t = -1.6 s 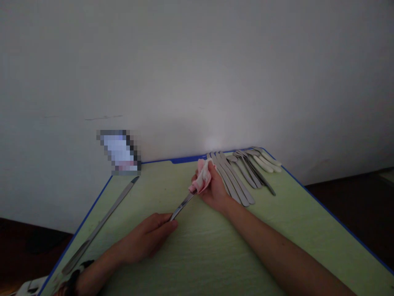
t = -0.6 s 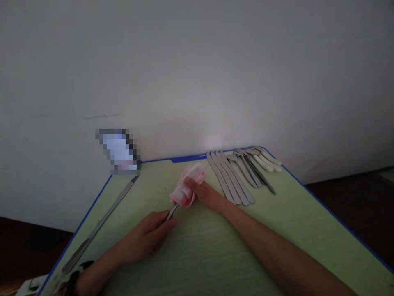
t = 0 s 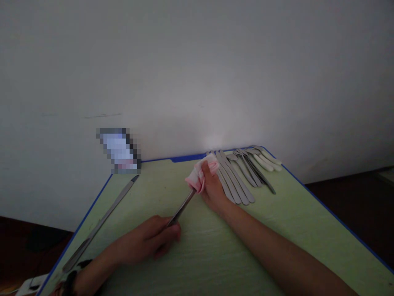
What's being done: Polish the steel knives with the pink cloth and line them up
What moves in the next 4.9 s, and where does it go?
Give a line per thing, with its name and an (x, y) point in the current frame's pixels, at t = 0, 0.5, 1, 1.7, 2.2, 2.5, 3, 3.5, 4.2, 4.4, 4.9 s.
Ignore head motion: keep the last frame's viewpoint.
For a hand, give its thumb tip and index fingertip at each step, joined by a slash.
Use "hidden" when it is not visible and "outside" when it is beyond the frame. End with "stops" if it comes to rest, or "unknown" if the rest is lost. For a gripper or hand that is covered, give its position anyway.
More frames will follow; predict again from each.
pink and white cloth: (199, 174) (188, 184) (204, 173) (200, 174) (202, 171) (196, 170) (183, 177) (181, 178) (178, 183) (177, 184) (176, 186)
steel table knife: (188, 198) (181, 204) (187, 197) (187, 195) (190, 194) (188, 190) (186, 182) (187, 177) (185, 175) stops
left hand: (180, 227)/(170, 246) (179, 218)/(166, 241) (172, 232)/(150, 251) (172, 213)/(166, 241) (178, 224)/(170, 239) (178, 218)/(171, 233) (177, 213)/(173, 230) (176, 209)/(177, 222) (180, 216)/(175, 225) (177, 209)/(176, 223) (178, 212)/(175, 228)
right hand: (204, 160)/(199, 168) (185, 176)/(187, 186) (212, 156)/(203, 164) (205, 158)/(200, 167) (206, 161)/(199, 164) (195, 170)/(194, 169) (181, 182)/(185, 188) (176, 185)/(183, 189) (171, 193)/(178, 192) stops

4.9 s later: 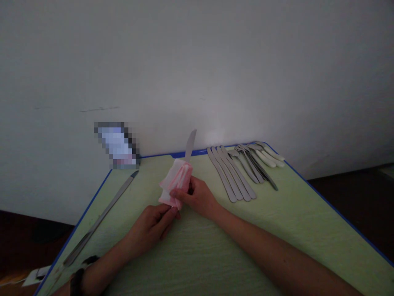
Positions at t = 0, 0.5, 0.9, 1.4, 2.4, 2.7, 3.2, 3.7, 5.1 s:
pink and white cloth: (176, 182) (175, 186) (177, 181) (178, 181) (182, 176) stops
steel table knife: (185, 169) (181, 172) (182, 183) (182, 189) (181, 202) (181, 202) (181, 204) (182, 205) (179, 208)
left hand: (178, 208)/(175, 224) (180, 215)/(175, 232) (181, 227)/(168, 244) (181, 220)/(179, 226) (181, 224)/(180, 227) (182, 222)/(185, 213) (182, 221)/(181, 223) (183, 224)/(185, 219) (182, 217)/(182, 213)
right hand: (170, 191)/(178, 190) (169, 191)/(179, 193) (174, 185)/(182, 190) (174, 185)/(181, 188) (178, 179)/(180, 181) stops

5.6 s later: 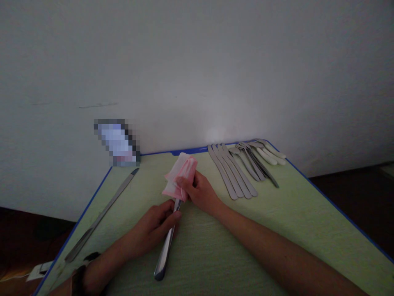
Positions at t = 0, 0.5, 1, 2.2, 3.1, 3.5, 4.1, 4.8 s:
pink and white cloth: (180, 174) (181, 174) (180, 175) (183, 173) (190, 165) (195, 162) (205, 153) (196, 156)
steel table knife: (175, 210) (175, 211) (171, 220) (172, 221) (167, 208) (175, 202) (182, 183) (178, 178)
left hand: (181, 212)/(174, 225) (181, 216)/(182, 213) (179, 208)/(174, 225) (181, 213)/(181, 216) (173, 197)/(179, 197) (175, 195)/(184, 200) (169, 195)/(170, 195) (171, 185)/(171, 186)
right hand: (177, 178)/(181, 181) (178, 178)/(181, 180) (177, 179)/(180, 182) (180, 174)/(183, 180) (194, 164)/(192, 168) (194, 161)/(193, 164) (209, 150)/(208, 149) (206, 150)/(200, 154)

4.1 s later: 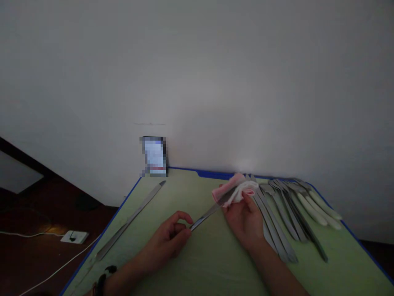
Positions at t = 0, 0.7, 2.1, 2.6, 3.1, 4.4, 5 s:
pink and white cloth: (236, 190) (227, 192) hidden (218, 199) (214, 200) (208, 201) (222, 197)
steel table knife: (206, 215) (203, 208) (212, 214) (220, 196) (222, 190) (219, 186) (216, 211)
left hand: (192, 227)/(192, 223) (196, 217)/(194, 214) (209, 217)/(204, 231) (205, 221)/(201, 215) (204, 223)/(199, 222) (203, 221)/(200, 225) (208, 235)/(206, 239)
right hand: (242, 188)/(240, 186) (239, 190)/(231, 190) unknown

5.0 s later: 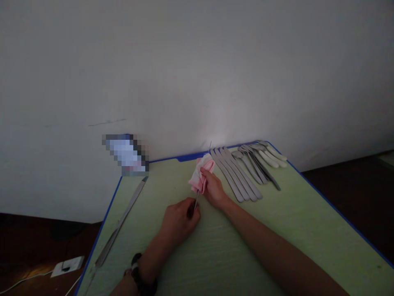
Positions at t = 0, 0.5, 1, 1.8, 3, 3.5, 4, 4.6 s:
pink and white cloth: (201, 173) (202, 173) (206, 170) (212, 166) (185, 184) (184, 177) (182, 181) (185, 182)
steel table knife: (199, 186) (199, 195) (190, 200) (191, 205) (177, 202) (175, 186) (169, 184) (215, 183)
left hand: (197, 206)/(196, 210) (195, 214)/(187, 223) (196, 198)/(193, 210) (195, 210)/(184, 221) (180, 196)/(182, 206) (185, 186)/(187, 192) (190, 188)/(187, 200) (192, 195)/(193, 190)

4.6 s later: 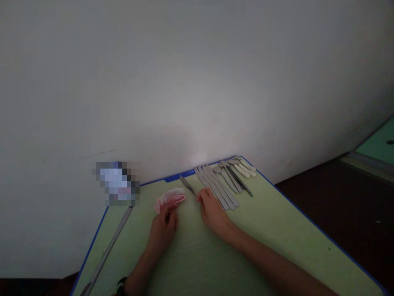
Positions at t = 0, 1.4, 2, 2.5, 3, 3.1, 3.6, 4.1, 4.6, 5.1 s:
pink and white cloth: (171, 200) (169, 200) (169, 200) (169, 200) (171, 208) (172, 206) (172, 204) (173, 203) (178, 198) (177, 188)
steel table knife: (197, 197) (205, 189) stops
steel table knife: (109, 249) (109, 249) (109, 249) (118, 229) (127, 240) (129, 239) (149, 219) (159, 214) (160, 198) (172, 200)
left hand: (178, 212)/(178, 207) (212, 199)/(209, 186) (193, 226)/(195, 207) (132, 245)/(132, 227) (118, 253)/(125, 240) (109, 254)/(122, 247) (149, 219)/(148, 221) (159, 209)/(157, 215) (159, 192)/(165, 202) (170, 197)/(172, 207)
right hand: (204, 202)/(195, 199) (218, 208)/(214, 193) (211, 215)/(206, 194) (173, 222)/(167, 200) (179, 214)/(173, 203) (181, 212)/(173, 200) (181, 210)/(179, 192) (177, 207)/(176, 195) (183, 189)/(182, 191) (179, 184)/(178, 183)

